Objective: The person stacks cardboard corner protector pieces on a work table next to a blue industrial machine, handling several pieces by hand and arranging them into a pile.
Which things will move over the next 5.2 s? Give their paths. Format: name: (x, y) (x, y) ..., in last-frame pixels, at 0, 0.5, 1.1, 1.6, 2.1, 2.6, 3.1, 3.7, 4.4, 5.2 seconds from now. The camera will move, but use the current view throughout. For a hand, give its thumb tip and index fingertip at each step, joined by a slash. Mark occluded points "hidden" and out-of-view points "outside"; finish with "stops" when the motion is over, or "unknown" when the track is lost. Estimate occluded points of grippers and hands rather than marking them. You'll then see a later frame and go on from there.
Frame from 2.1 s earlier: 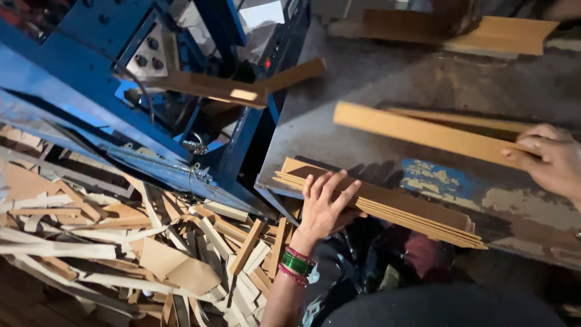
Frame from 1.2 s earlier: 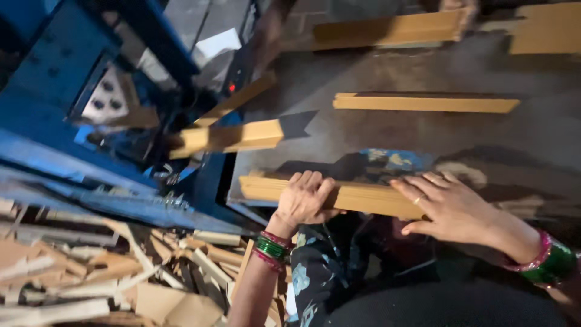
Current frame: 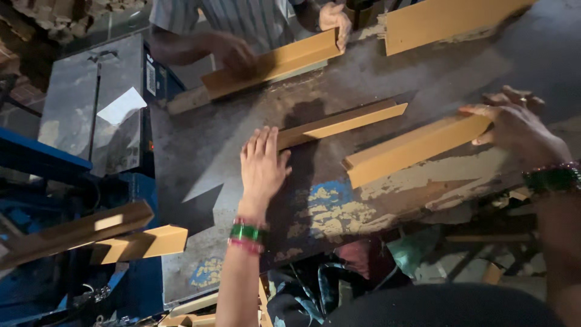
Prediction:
stack of cardboard corner protectors: (422, 145) (406, 164) (398, 168) (398, 168) (398, 168) (398, 168) (398, 168) hidden hidden hidden
stack of cardboard corner protectors: (331, 125) (299, 185) (304, 245) (306, 266) (306, 253) (285, 247) (270, 251) (268, 250) (272, 242) (270, 248)
brown cardboard corner protector: (141, 245) (141, 245) (141, 245) (145, 255) (259, 203) (282, 228) hidden hidden hidden hidden
brown cardboard corner protector: hidden hidden (113, 252) (146, 232) (276, 165) (298, 152) hidden hidden hidden hidden
brown cardboard corner protector: hidden hidden hidden hidden hidden hidden (132, 240) (201, 213) (242, 252) hidden
brown cardboard corner protector: hidden hidden hidden hidden hidden hidden hidden hidden (106, 238) (202, 232)
left hand: (286, 153)/(274, 130) (235, 253)/(227, 238) (265, 291)/(261, 281) (264, 313)/(259, 308) (239, 302)/(241, 285) (237, 276)/(214, 270) (239, 278)/(221, 284) (221, 272)/(219, 277) (211, 289)/(178, 291) (225, 265)/(198, 255)
right hand: (476, 147)/(466, 108) (396, 189)/(391, 161) (161, 281)/(145, 250) (173, 246)/(182, 234) (307, 175)/(311, 167) (334, 213)/(336, 206) (247, 215)/(243, 198) (273, 199)/(267, 191) (342, 213)/(325, 207) (258, 208)/(254, 202)

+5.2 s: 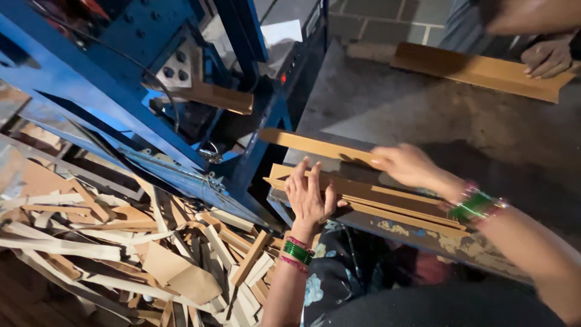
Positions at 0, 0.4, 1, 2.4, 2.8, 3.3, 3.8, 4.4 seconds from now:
stack of cardboard corner protectors: (368, 200) (364, 196) (358, 189) (359, 194) (368, 202) (413, 196) (415, 133) (486, 102)
brown cardboard corner protector: (327, 149) (357, 181) hidden hidden hidden hidden hidden hidden
brown cardboard corner protector: hidden hidden (258, 103) (359, 170) hidden hidden hidden hidden
left hand: (331, 185)/(319, 163) (320, 182)/(301, 164) (271, 174)/(262, 156) (339, 178)/(326, 155) (353, 196)/(339, 175) (411, 206)/(371, 184) (388, 206)/(380, 191) (380, 190)/(362, 171)
right hand: (377, 162)/(373, 157) (423, 204)/(407, 191) (478, 183)/(448, 169) (438, 190)/(430, 180) (458, 217)/(444, 208) (445, 229)/(472, 194) (375, 176)/(399, 136) (456, 128)/(450, 88)

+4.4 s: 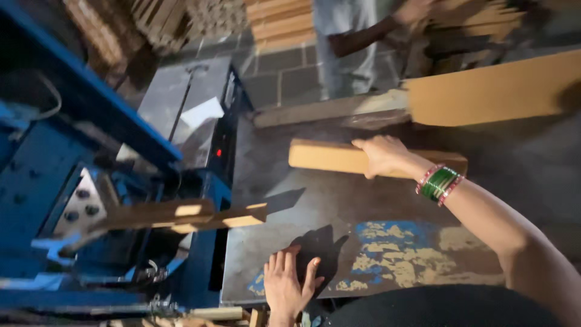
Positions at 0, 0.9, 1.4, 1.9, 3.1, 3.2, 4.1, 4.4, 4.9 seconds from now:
stack of cardboard corner protectors: (377, 160) (314, 161) stops
stack of cardboard corner protectors: hidden (217, 213) (274, 238) (296, 226) (326, 268) (326, 269) (324, 271) (328, 258) (323, 271)
brown cardboard corner protector: hidden hidden hidden hidden (242, 214) (278, 210) (347, 202) (334, 246) hidden
left hand: (320, 265)/(299, 249) (333, 272)/(313, 264) (323, 225)/(315, 217) (287, 222)/(270, 219) (286, 255)/(267, 245) (286, 256)/(265, 240) (264, 278)/(235, 258) (295, 268)/(273, 244) (292, 290)/(295, 248)
right hand: (371, 177)/(354, 142) (265, 226)/(257, 215) (316, 217)/(302, 198) (326, 220)/(318, 199) (293, 222)/(294, 213) (334, 210)/(338, 219) (419, 197)/(422, 205) (396, 221)/(392, 226) (395, 296)/(372, 242)

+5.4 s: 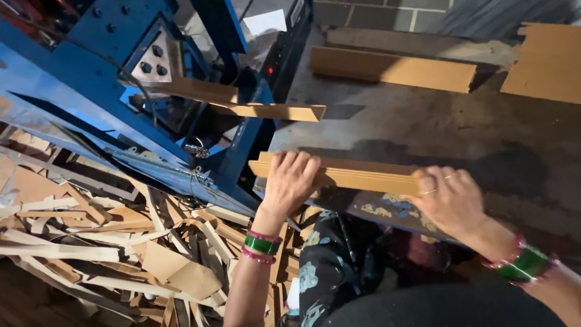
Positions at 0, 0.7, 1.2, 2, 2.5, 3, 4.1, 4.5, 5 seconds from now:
stack of cardboard corner protectors: (345, 174) (339, 182) (337, 176) (348, 189) (343, 192) (341, 188) (443, 85) (439, 48) (413, 40)
brown cardboard corner protector: (271, 112) (260, 109) (307, 92) hidden hidden hidden hidden hidden hidden
brown cardboard corner protector: hidden hidden (230, 124) (230, 124) (244, 125) (263, 141) hidden hidden hidden
left hand: (326, 191)/(317, 162) (316, 174)/(309, 178) (316, 171)/(310, 172) (328, 182)/(319, 175) (327, 183)/(316, 185) (324, 180)/(314, 179) (423, 148)/(425, 120) (359, 174)/(351, 153) (364, 176)/(355, 156)
right hand: (405, 200)/(421, 175) (318, 115)/(310, 108) (331, 138)/(339, 129) (414, 202)/(398, 188) (296, 136)/(299, 98) (354, 138)/(351, 134) (422, 155)/(447, 101) (452, 114)/(461, 68) (442, 52)/(431, 24)

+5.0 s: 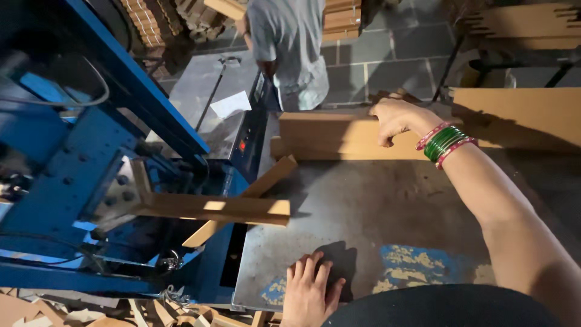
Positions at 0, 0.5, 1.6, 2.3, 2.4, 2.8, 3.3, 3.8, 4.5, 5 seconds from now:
stack of cardboard corner protectors: (363, 134) (356, 138) (357, 169) stops
stack of cardboard corner protectors: (243, 200) (243, 200) (308, 295) (341, 312) (338, 319) (334, 317) (325, 319) (327, 311) (317, 321) (316, 304)
brown cardboard corner protector: hidden hidden hidden (221, 240) (221, 240) (227, 226) (339, 272) hidden hidden hidden
brown cardboard corner protector: hidden hidden hidden hidden hidden hidden hidden (198, 238) (299, 250) hidden
left hand: (341, 283)/(329, 262) (342, 279)/(328, 259) outside/(360, 312) outside/(351, 315) (353, 325)/(329, 318) (327, 313)/(316, 320) (322, 314)/(310, 305) (313, 306)/(302, 314) (305, 312)/(292, 303) (313, 309)/(302, 315)
right hand: (391, 144)/(376, 118) (383, 146)/(371, 125) (364, 216)/(337, 192) outside/(381, 311) (365, 318)/(352, 300) (257, 228)/(263, 201) (417, 283)/(408, 269) (330, 285)/(319, 256) (364, 268)/(363, 243) outside/(367, 304)

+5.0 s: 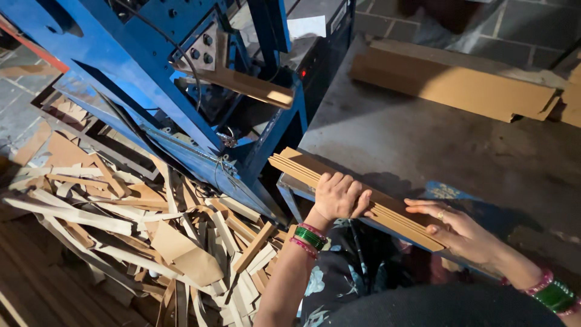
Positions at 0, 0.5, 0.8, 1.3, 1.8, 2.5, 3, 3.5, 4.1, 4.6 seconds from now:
stack of cardboard corner protectors: (361, 198) (365, 197) (364, 192) (366, 201) (355, 195) (376, 194) (399, 203) (481, 54) (460, 63) (460, 63)
brown cardboard corner protector: hidden (267, 91) (279, 93) (339, 143) hidden hidden hidden hidden hidden hidden
left hand: (368, 190)/(355, 193) (369, 188)/(357, 190) (370, 191)/(355, 194) (371, 193)/(363, 187) (265, 145)/(272, 139) (315, 191)/(297, 165) (304, 180)/(306, 171) (333, 159)/(313, 148) (337, 162)/(321, 152) (336, 160)/(319, 149)
right hand: (425, 229)/(410, 211) (405, 177)/(396, 152) (325, 133)/(329, 97) (395, 180)/(394, 167) (496, 231)/(490, 206) (471, 210)/(461, 210) (394, 222)/(382, 176) (458, 78)/(461, 34) (391, 88)/(393, 33) (319, 130)/(313, 100)

